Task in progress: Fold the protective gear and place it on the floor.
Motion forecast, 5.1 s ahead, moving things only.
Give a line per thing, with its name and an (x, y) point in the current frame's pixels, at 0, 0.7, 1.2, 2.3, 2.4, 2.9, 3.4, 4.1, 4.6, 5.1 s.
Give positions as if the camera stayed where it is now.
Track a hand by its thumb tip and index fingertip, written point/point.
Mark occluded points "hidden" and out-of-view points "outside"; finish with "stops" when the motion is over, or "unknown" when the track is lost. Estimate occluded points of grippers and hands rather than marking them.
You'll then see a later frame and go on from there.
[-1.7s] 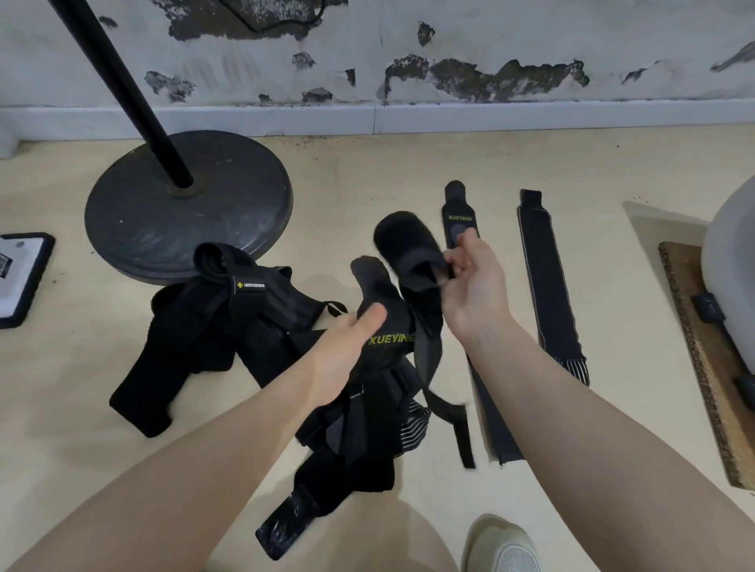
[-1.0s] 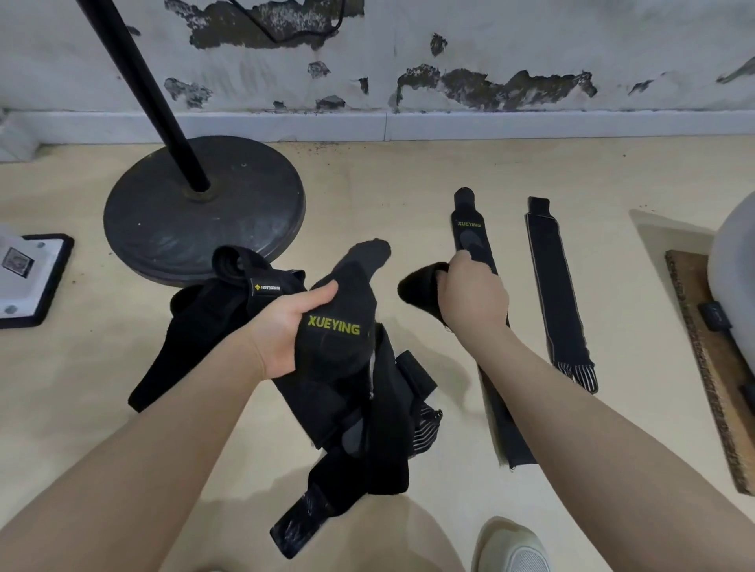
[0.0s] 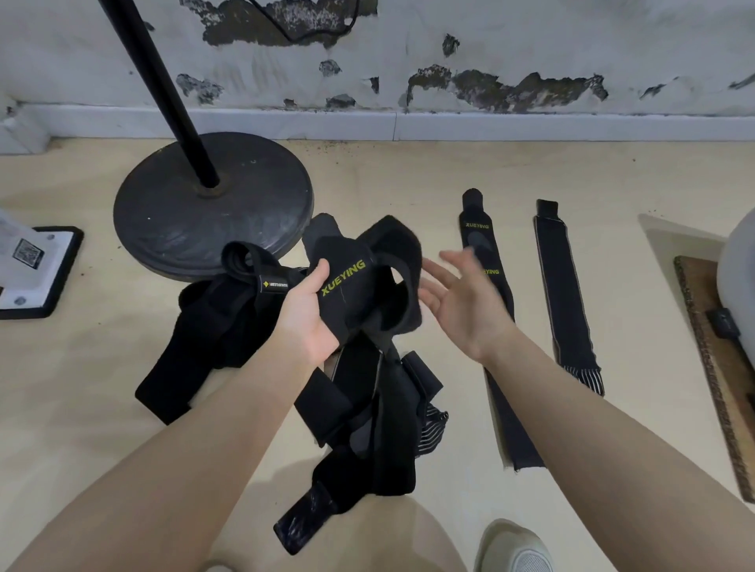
black XUEYING wrist wrap: (344, 289) (353, 307) (333, 267) (383, 312) (372, 332) (354, 319) (353, 263) (345, 242) (358, 220) (336, 223)
black XUEYING wrist wrap: (399, 265) (416, 289) (427, 290) (464, 312) (463, 314) (412, 313) (455, 318) (420, 322) (384, 316) (389, 323)
left hand: (332, 262)/(360, 263) (354, 264)/(358, 271) (328, 205)/(327, 224) (363, 288)/(381, 299) (365, 292)/(381, 305) (353, 245)/(374, 239) (340, 236)/(350, 210) (331, 233)/(334, 201) (335, 222)/(359, 206) (315, 222)/(344, 211)
right hand: (430, 263)/(426, 257) (412, 318)/(396, 310) (438, 263)/(451, 215) (470, 253)/(454, 258) (455, 256)/(438, 262) (405, 285)/(384, 292) (455, 268)/(464, 214) (418, 297)/(411, 276) (384, 268)/(380, 271) (394, 286)/(406, 291)

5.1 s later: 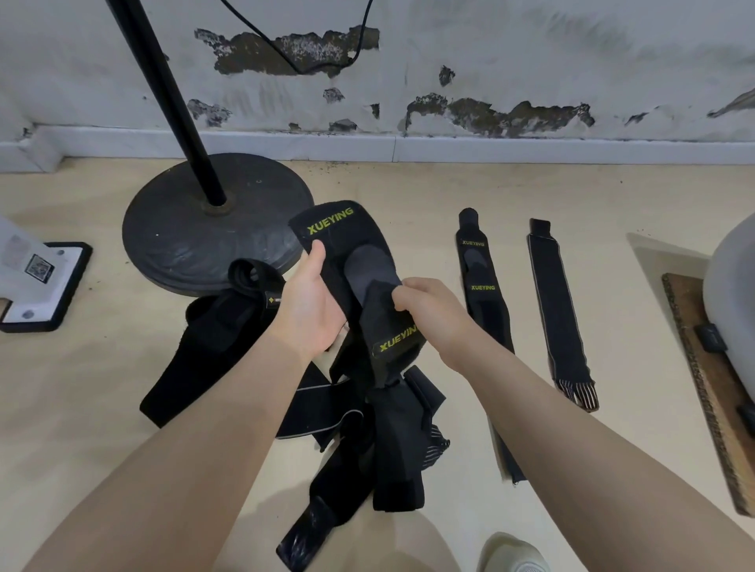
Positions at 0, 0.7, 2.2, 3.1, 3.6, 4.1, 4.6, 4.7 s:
black XUEYING wrist wrap: (342, 242) (348, 238) (362, 231) (462, 307) (400, 343) (386, 345) (402, 408) (396, 412)
black XUEYING wrist wrap: (392, 336) (390, 333) (402, 289) (489, 337) (419, 335) (396, 298) (453, 342) (438, 371)
black XTEP wrist wrap: (340, 486) (340, 486) (340, 486) (340, 486) (288, 521) (272, 521) stops
black wrist wrap with small white lettering: (400, 460) (400, 460) (400, 460) (409, 469) (316, 463) (301, 469) stops
black wrist wrap with striped end: (316, 407) (316, 407) (316, 407) (316, 407) (243, 415) (180, 413) stops
left hand: (323, 241)/(350, 231) (328, 240)/(351, 227) (384, 244)/(393, 233) (420, 451)/(444, 393) (307, 438)/(312, 371) (391, 326)/(371, 312) (444, 313)/(458, 322) (433, 348)/(442, 347)
right hand: (396, 301)/(408, 305) (401, 299)/(414, 302) (394, 290)/(403, 244) (494, 318)/(480, 295) (422, 320)/(412, 296) (404, 302)/(401, 258) (470, 293)/(468, 251) (466, 329)/(454, 288)

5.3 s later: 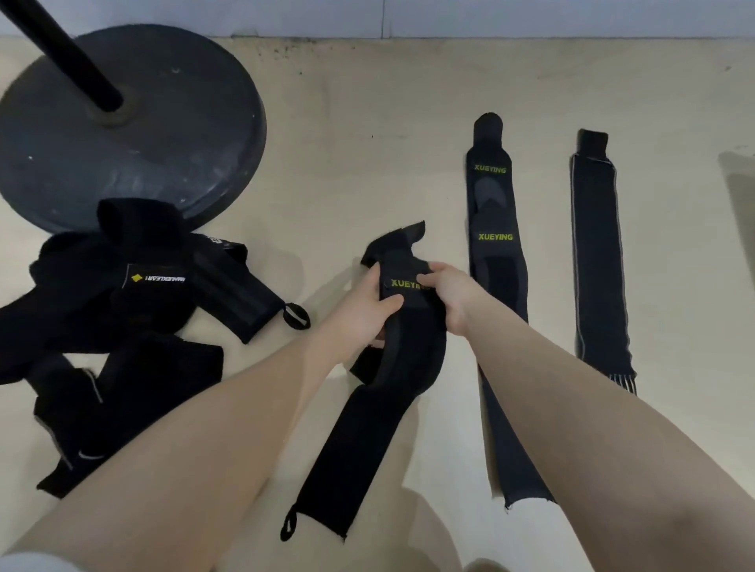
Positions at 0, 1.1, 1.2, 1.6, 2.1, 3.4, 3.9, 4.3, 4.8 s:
black XUEYING wrist wrap: (387, 248) (401, 171) (402, 167) (401, 172) (394, 187) (384, 190) stops
black XUEYING wrist wrap: (407, 342) (400, 292) (406, 292) (401, 304) (406, 324) (384, 328) stops
black wrist wrap with small white lettering: hidden hidden hidden hidden hidden (191, 482) (256, 400) (162, 427) (66, 426)
black wrist wrap with striped end: (73, 413) (73, 413) (73, 413) (73, 413) (73, 413) (73, 413) (117, 461) outside outside
left hand: (402, 292)/(407, 262) (402, 328)/(402, 292) (401, 327)/(402, 283) (395, 370)/(398, 370) (399, 440)/(391, 433) (175, 454)/(138, 423) (55, 419)/(47, 412) (70, 423)/(57, 458) (14, 505)/outside
right hand: (419, 282)/(410, 273) (423, 286)/(407, 287) (433, 279)/(417, 277) (410, 351)/(418, 353) (430, 399)/(425, 375) (121, 469)/(206, 416) (240, 349)/(235, 339) (153, 327)/(146, 342) (170, 350)/(133, 345)

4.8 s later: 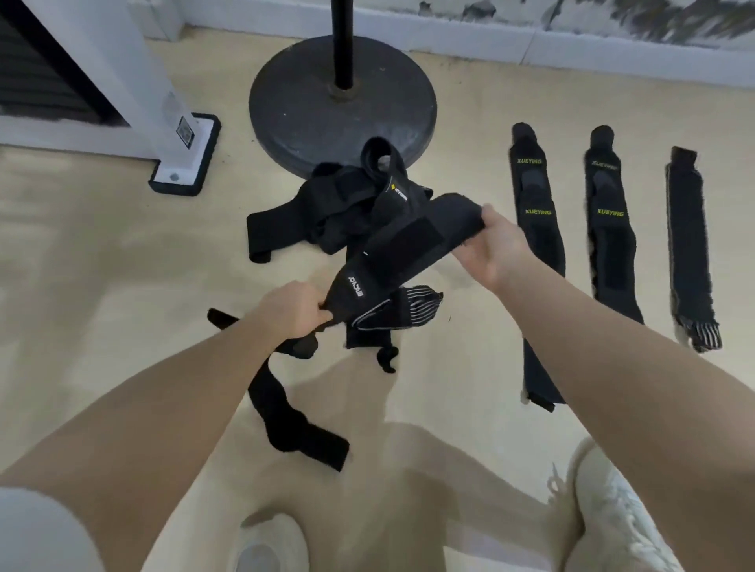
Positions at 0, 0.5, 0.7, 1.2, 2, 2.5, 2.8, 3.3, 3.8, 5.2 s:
black XTEP wrist wrap: (283, 419) (345, 329) (338, 361) (385, 318) (391, 239) (374, 230) (392, 238) (384, 264) (369, 260) (375, 313)
black wrist wrap with small white lettering: (401, 250) (394, 290) (410, 292) (438, 274) (388, 353) (387, 357) (385, 371) (387, 385) (432, 333) (432, 333)
left hand: (328, 311)/(312, 321) (387, 278)/(399, 257) (393, 284)/(397, 282) (364, 254)/(382, 239) (342, 235)/(342, 229) (326, 155)/(348, 152) (382, 260)/(386, 258) (339, 208)/(376, 220) (328, 218)/(361, 235) (366, 294)/(378, 282)
right hand: (478, 209)/(452, 205) (375, 223)/(398, 260) (393, 256)/(396, 268) (449, 259)/(451, 256) (394, 264)/(388, 212) (384, 272)/(368, 255) (432, 199)/(405, 196) (395, 265)/(380, 256) (378, 284)/(367, 268) (426, 263)/(431, 246)

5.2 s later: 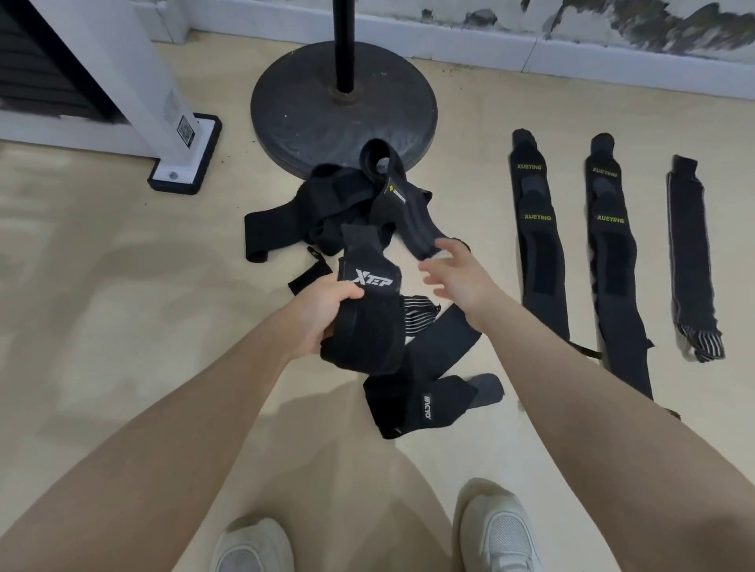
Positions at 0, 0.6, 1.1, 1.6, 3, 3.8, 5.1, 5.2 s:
black XTEP wrist wrap: (368, 313) (359, 331) (318, 311) (326, 302) (324, 355) (291, 353) (282, 306) (282, 306)
black XTEP wrist wrap: (291, 222) (291, 222) (291, 222) (291, 222) (319, 202) (369, 224) (336, 217) (345, 246)
black wrist wrap with yellow diamond logo: (401, 200) (401, 200) (401, 200) (401, 199) (410, 339) (403, 357) stops
left hand: (359, 293)/(372, 281) (341, 325)/(357, 308) (293, 301)/(309, 281) (305, 283)/(320, 262) (340, 278)/(301, 260) (261, 293)/(258, 305) (401, 286)/(401, 281) (375, 283)/(379, 284)
right hand: (421, 263)/(428, 247) (454, 390)/(445, 376) (388, 268)/(391, 240) (406, 252)/(399, 248) (382, 231)/(385, 254) (463, 247)/(452, 242) unknown

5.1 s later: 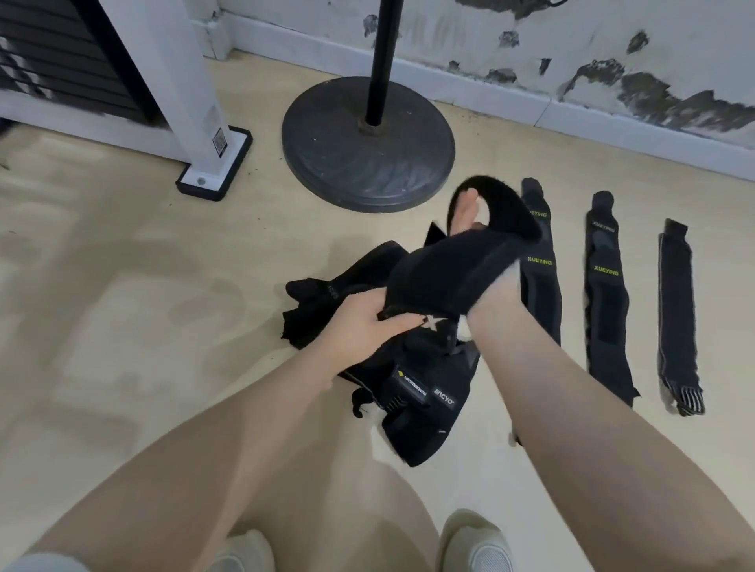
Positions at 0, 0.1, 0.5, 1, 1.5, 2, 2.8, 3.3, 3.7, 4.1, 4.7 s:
black XTEP wrist wrap: (309, 321) (309, 321) (309, 321) (326, 329) (345, 286) (352, 232) (416, 125) (360, 185) (383, 184) (373, 170) (379, 312)
black XTEP wrist wrap: (448, 271) (417, 282) (391, 318) (405, 342) (418, 328) (407, 352) (424, 284) (402, 308) (397, 329) (395, 337) (420, 318)
left hand: (419, 314)/(418, 308) (395, 308)/(398, 310) (373, 314)/(377, 312) (328, 308)/(333, 263) (346, 260)/(336, 231) (340, 240)/(352, 222) (407, 143)/(438, 144) (346, 182)/(379, 164) (377, 197)/(396, 177) (352, 173)/(374, 157) (433, 247)/(428, 217)

